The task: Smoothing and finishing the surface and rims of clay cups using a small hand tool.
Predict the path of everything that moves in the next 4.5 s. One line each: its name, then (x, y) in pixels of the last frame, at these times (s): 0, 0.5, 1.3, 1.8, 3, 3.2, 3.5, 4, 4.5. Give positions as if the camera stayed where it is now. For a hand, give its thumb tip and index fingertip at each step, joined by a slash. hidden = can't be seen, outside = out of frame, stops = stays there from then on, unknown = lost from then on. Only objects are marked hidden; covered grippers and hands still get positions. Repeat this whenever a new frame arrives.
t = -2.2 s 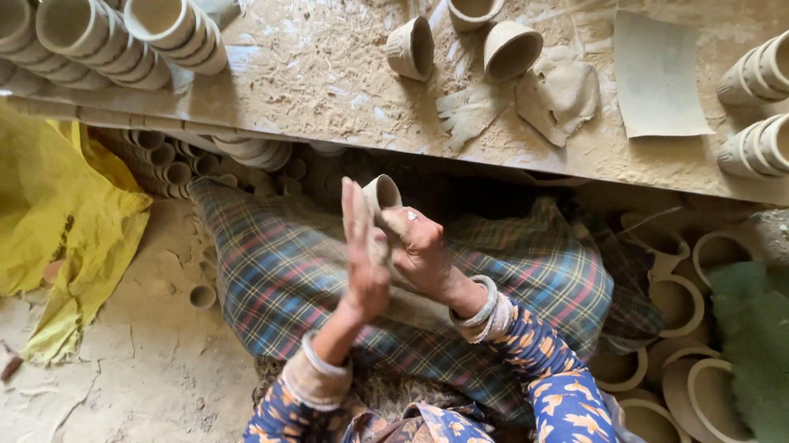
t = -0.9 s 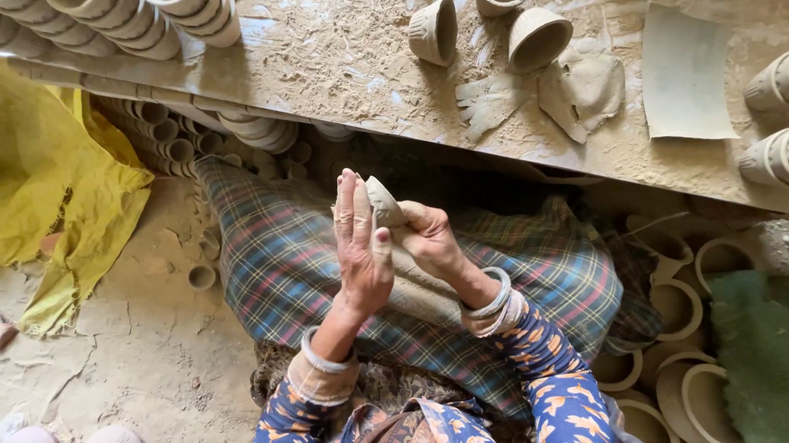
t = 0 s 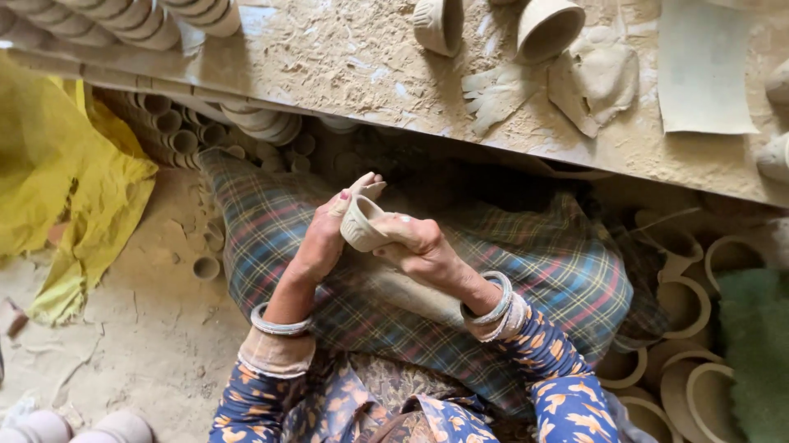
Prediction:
small patterned clay cup: (364, 224) (376, 211) (388, 202) (373, 210) (403, 187) (387, 196) (369, 206) (365, 208) (390, 190)
folded dusty sandpaper piece: (366, 190) (350, 199) (348, 193) (346, 190) hidden hidden (357, 166) (348, 167) hidden
left hand: (346, 193)/(372, 177) (333, 209)/(351, 173) (374, 204)/(365, 164) (325, 183)/(346, 160) (386, 199)/(383, 155) (367, 189)/(369, 145) (330, 156)/(362, 123) (319, 162)/(341, 123) (355, 203)/(355, 157)
right hand: (382, 245)/(368, 225) (390, 239)/(378, 218) (395, 221)/(385, 204) (393, 235)/(378, 219) (399, 214)/(391, 199) (384, 225)/(382, 209) (385, 225)/(373, 215) (379, 229)/(376, 220) (382, 223)/(380, 207)

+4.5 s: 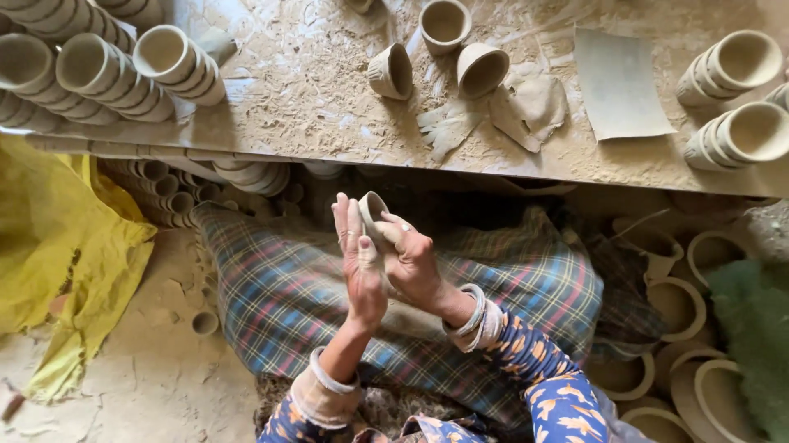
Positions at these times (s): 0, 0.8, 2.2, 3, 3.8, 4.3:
small patterned clay cup: (374, 217) (372, 222) (377, 223) (366, 227) (366, 247) (383, 224)
folded dusty sandpaper piece: hidden hidden (330, 227) (343, 224) (364, 220) hidden
left hand: (342, 230)/(339, 190) (329, 235)/(331, 192) (375, 247)/(368, 212) (322, 218)/(342, 193) (356, 224)/(369, 208) (361, 231)/(361, 202)
right hand: (370, 247)/(365, 232) (381, 250)/(374, 232) (384, 249)/(374, 219) (377, 253)/(364, 233) (382, 259)/(368, 244) (384, 253)/(374, 236)

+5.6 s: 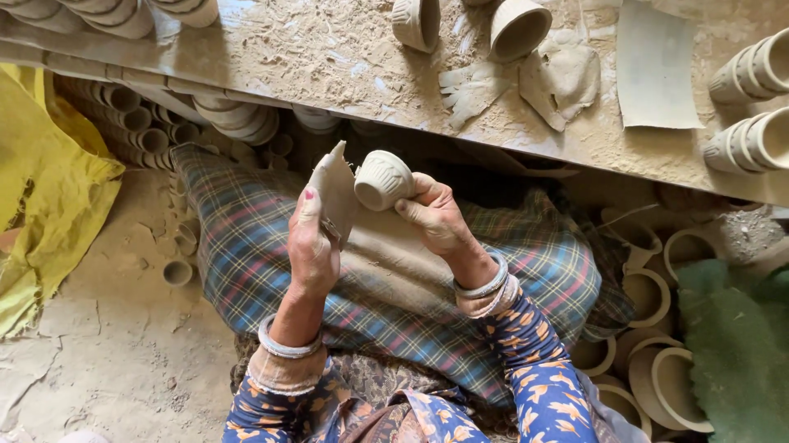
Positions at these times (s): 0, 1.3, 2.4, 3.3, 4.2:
small patterned clay cup: (383, 181) (368, 187) (398, 225) hidden hidden
folded dusty sandpaper piece: (335, 193) (349, 211) (384, 223) hidden (349, 231)
left hand: (308, 189)/(331, 160) (326, 178)/(356, 149) (408, 252)/(391, 186) (433, 257)/(442, 222) (414, 303)/(440, 268)
right hand: (398, 204)/(392, 189) (399, 188)/(392, 167) (404, 178)/(373, 207) (391, 218)/(380, 219) (387, 254)/(365, 245)

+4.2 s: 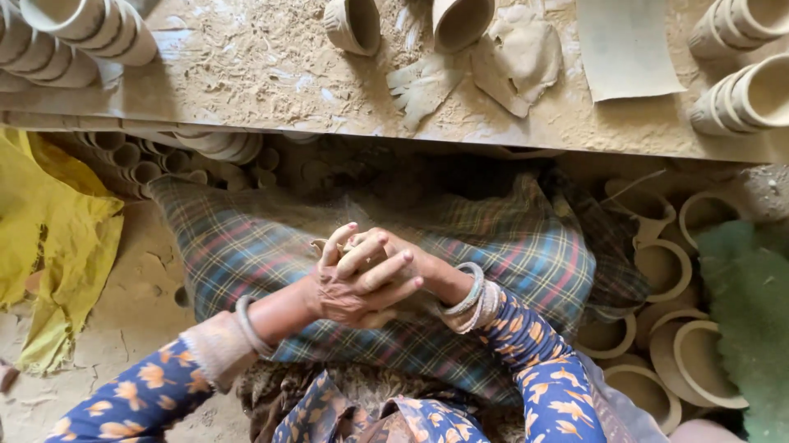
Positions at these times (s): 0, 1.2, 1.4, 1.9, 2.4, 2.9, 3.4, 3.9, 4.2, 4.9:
small patterned clay cup: hidden hidden hidden (356, 231) (357, 240) (359, 241) (396, 212) stops
folded dusty sandpaper piece: (319, 247) (318, 231) (323, 240) (333, 259) (343, 276) (330, 253) (320, 234) (312, 192) (329, 213) (327, 189)
left hand: (398, 309)/(417, 271) (405, 292)/(412, 254) (373, 268)/(375, 222) (411, 290)/(409, 250) (334, 205)/(354, 185) (335, 189)/(358, 178) (282, 191)/(325, 181) (326, 199)/(321, 169) (389, 243)/(392, 217) (372, 239)/(393, 218)
right hand: (374, 259)/(351, 252) (348, 250)/(346, 231) (354, 237)/(355, 229) (356, 245)/(349, 246) (350, 242)/(363, 219) (346, 237)/(357, 222) (412, 182)/(382, 193) (403, 174)/(362, 194) (400, 184)/(372, 193) (399, 178)/(382, 198)

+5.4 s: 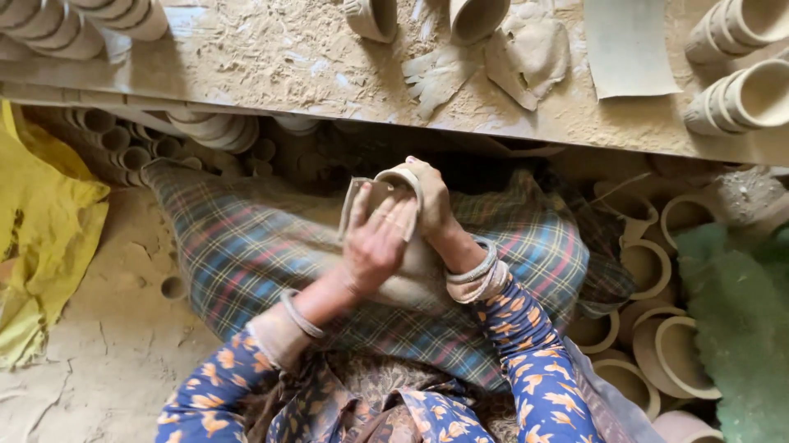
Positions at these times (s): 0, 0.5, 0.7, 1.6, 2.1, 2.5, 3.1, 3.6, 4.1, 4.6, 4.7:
small patterned clay cup: (399, 190) (408, 204) (399, 199) (405, 192) (400, 191) (392, 199) (406, 180) (411, 195) (395, 202) (381, 208) (390, 203)
folded dusty sandpaper piece: (357, 206) (355, 168) (351, 195) (349, 159) (387, 218) (385, 234) (381, 205) (312, 208) (357, 182) (361, 180) (333, 179)
left hand: (407, 224)/(413, 198) (372, 219)/(405, 205) (387, 243)/(405, 216) (373, 216)/(404, 204) (397, 231)/(400, 204) (383, 228)/(389, 203) (376, 213)/(386, 186) (310, 214)/(315, 179) (404, 227)/(412, 186) (358, 192)/(368, 159) (309, 185)/(321, 154)
right hand: (412, 174)/(393, 176) (409, 166)/(391, 180) (414, 167)/(393, 179) (417, 156)/(394, 173) (418, 178)/(393, 173) (393, 181)/(379, 181) (424, 160)/(396, 163) (419, 153)/(382, 182) (406, 166)/(373, 179) (396, 183)/(380, 190) (406, 176)/(388, 187)

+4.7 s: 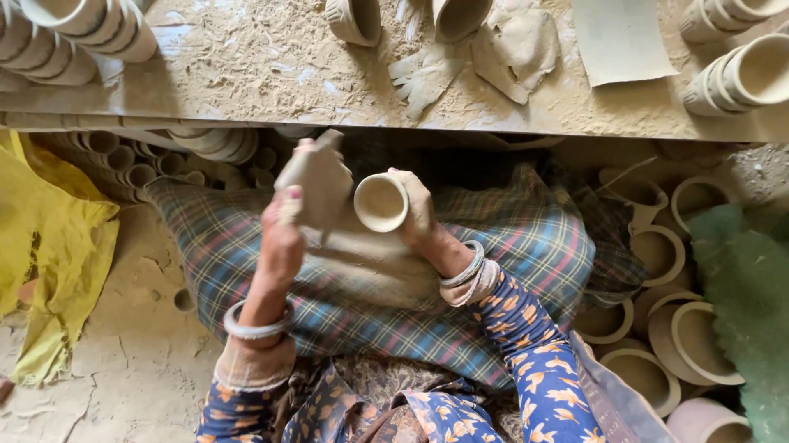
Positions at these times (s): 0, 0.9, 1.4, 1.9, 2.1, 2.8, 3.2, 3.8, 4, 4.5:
small patterned clay cup: (381, 203) (368, 211) (379, 216) (386, 200) (388, 200) (385, 197) (385, 198) (375, 182) (377, 187) (383, 190)
folded dusty sandpaper piece: (319, 182) (320, 198) (356, 180) (305, 190) (305, 198) (347, 204) (345, 202) (365, 218) (373, 223) (390, 235)
left hand: (295, 190)/(306, 158) (333, 224)/(323, 181) (376, 220)/(378, 185) (310, 209)/(303, 169) (311, 214)/(302, 178) (378, 231)/(388, 204) (380, 223)/(386, 203) (377, 213)/(383, 198) (378, 217)/(384, 208) (378, 216)/(387, 211)
right hand: (395, 174)/(378, 186) (383, 177)/(352, 194) (385, 180)/(355, 191) (395, 174)/(372, 188) (401, 165)/(370, 184) (397, 177)/(374, 181) (396, 167)/(374, 181) (382, 168)/(367, 168) (378, 173)/(374, 180) (392, 166)/(377, 182)

